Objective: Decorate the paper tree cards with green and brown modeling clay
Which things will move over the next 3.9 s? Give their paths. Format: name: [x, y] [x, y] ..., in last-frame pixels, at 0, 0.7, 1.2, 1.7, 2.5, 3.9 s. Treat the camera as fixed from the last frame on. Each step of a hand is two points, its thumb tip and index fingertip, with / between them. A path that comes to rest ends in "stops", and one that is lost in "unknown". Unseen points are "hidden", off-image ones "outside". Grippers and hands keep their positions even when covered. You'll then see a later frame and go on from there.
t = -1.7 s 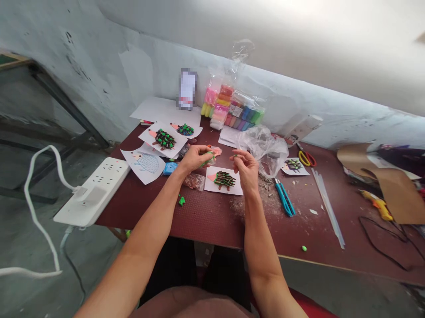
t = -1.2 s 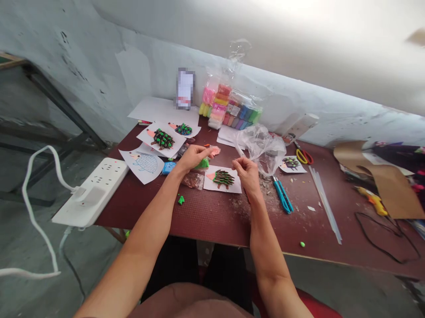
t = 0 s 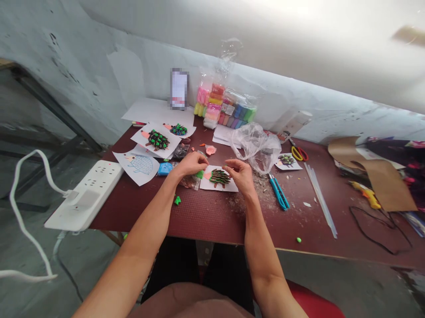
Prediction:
right hand: [223, 167]/[223, 165] [223, 168]/[221, 169] [221, 167]/[218, 168] stops

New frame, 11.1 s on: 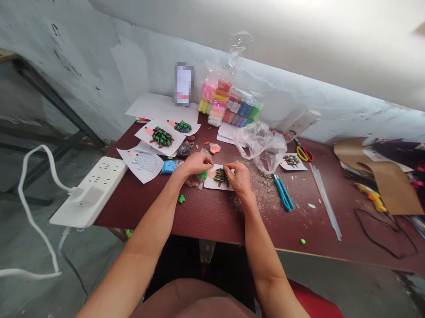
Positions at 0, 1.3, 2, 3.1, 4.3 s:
large lump of green modeling clay: [204, 176] [204, 175] [207, 178] [208, 178] [210, 166]
left hand: [211, 166]/[213, 168] [211, 166]/[213, 168] [212, 167]/[219, 166] [212, 169]/[219, 170] [221, 150]/[218, 161]

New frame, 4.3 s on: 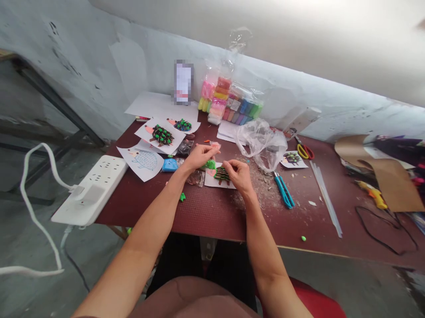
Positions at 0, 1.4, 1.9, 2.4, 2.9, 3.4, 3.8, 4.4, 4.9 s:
left hand: [221, 149]/[218, 159] [230, 164]/[226, 164] [220, 152]/[220, 152] [222, 151]/[221, 152] [214, 151]/[212, 160] [206, 163]/[212, 164] stops
right hand: [223, 162]/[222, 170] [224, 165]/[223, 168] [240, 160]/[237, 157] [227, 161]/[229, 168] [230, 169]/[228, 168] [230, 172]/[228, 171] [230, 171]/[228, 171] [232, 168]/[228, 165] [230, 170]/[225, 166]

